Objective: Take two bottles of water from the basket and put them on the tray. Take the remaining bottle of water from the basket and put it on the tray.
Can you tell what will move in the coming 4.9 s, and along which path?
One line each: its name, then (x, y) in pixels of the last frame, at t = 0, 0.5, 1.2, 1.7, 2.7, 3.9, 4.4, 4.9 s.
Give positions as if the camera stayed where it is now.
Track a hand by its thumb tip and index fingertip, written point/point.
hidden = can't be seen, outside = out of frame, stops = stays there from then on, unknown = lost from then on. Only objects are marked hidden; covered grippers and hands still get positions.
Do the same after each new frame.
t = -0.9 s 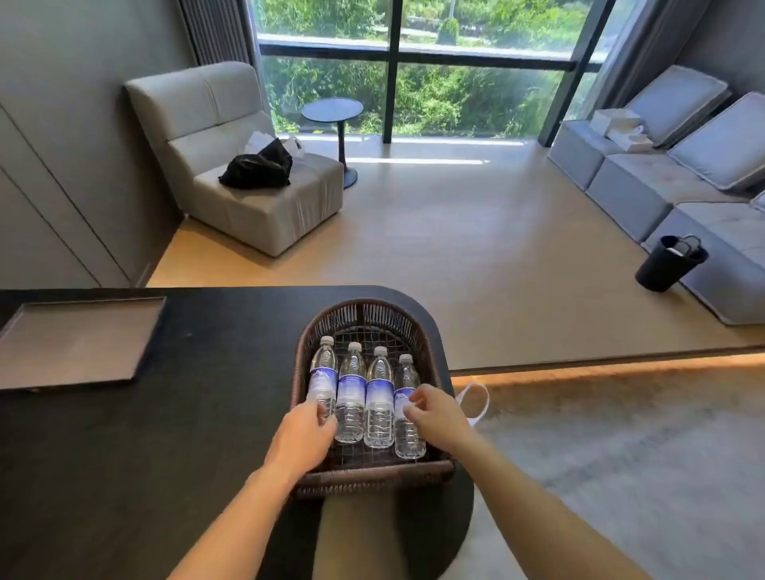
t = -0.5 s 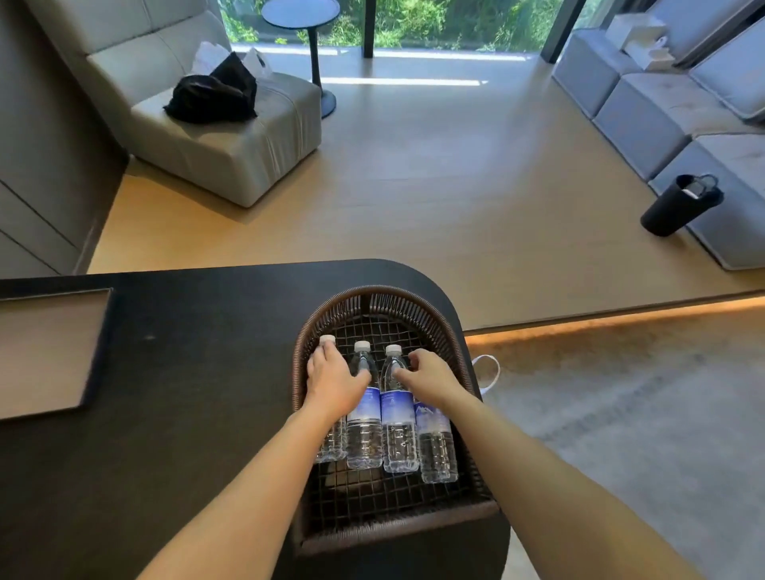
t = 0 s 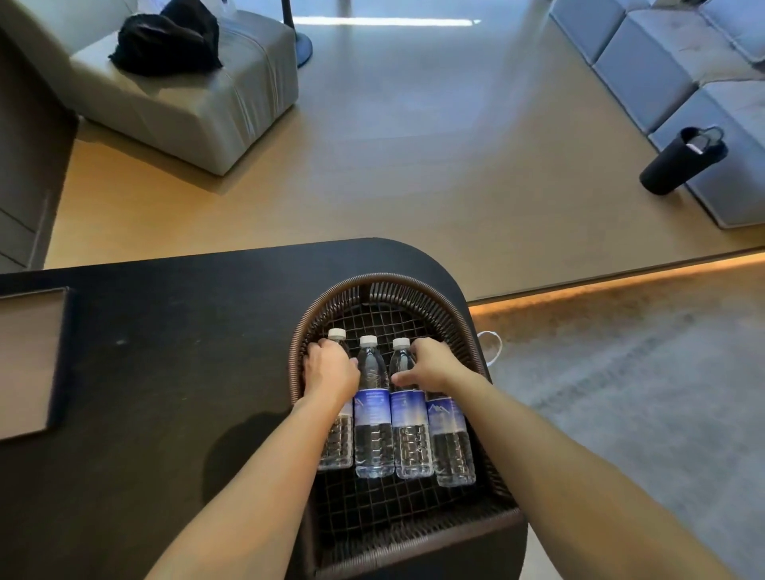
clear water bottle with blue label: (337, 402) (348, 420) (346, 496) outside outside outside outside outside
clear water bottle with blue label: (409, 409) (417, 429) (442, 483) outside outside outside outside outside
left hand: (352, 357)/(323, 347) (372, 401)/(353, 365) (377, 506)/(341, 428) outside outside outside outside outside
right hand: (388, 382)/(407, 366) (406, 418)/(415, 383) (421, 496)/(454, 430) outside outside outside outside outside/(58, 526)

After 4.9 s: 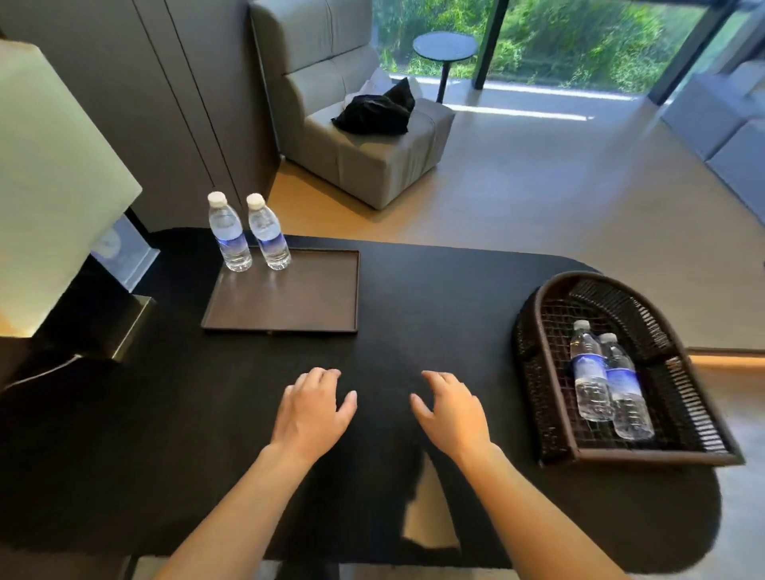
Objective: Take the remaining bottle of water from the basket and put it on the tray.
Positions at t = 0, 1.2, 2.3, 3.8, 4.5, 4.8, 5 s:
clear water bottle with blue label: (588, 371) (588, 371) (610, 372) (400, 424) (211, 283) (210, 262) (210, 260)
clear water bottle with blue label: (624, 386) (624, 386) (639, 393) (493, 404) (284, 280) (271, 264) (266, 259)
left hand: (352, 395)/(335, 377) (605, 344)/(584, 340) (626, 360)/(614, 336) (419, 411)/(400, 359) (229, 285)/(208, 251) (225, 266)/(205, 237) (226, 266)/(204, 237)
right hand: (412, 390)/(424, 366) (635, 357)/(640, 357) (635, 376)/(645, 352) (474, 404)/(504, 347) (268, 284)/(288, 244) (255, 269)/(275, 237) (251, 265)/(270, 235)

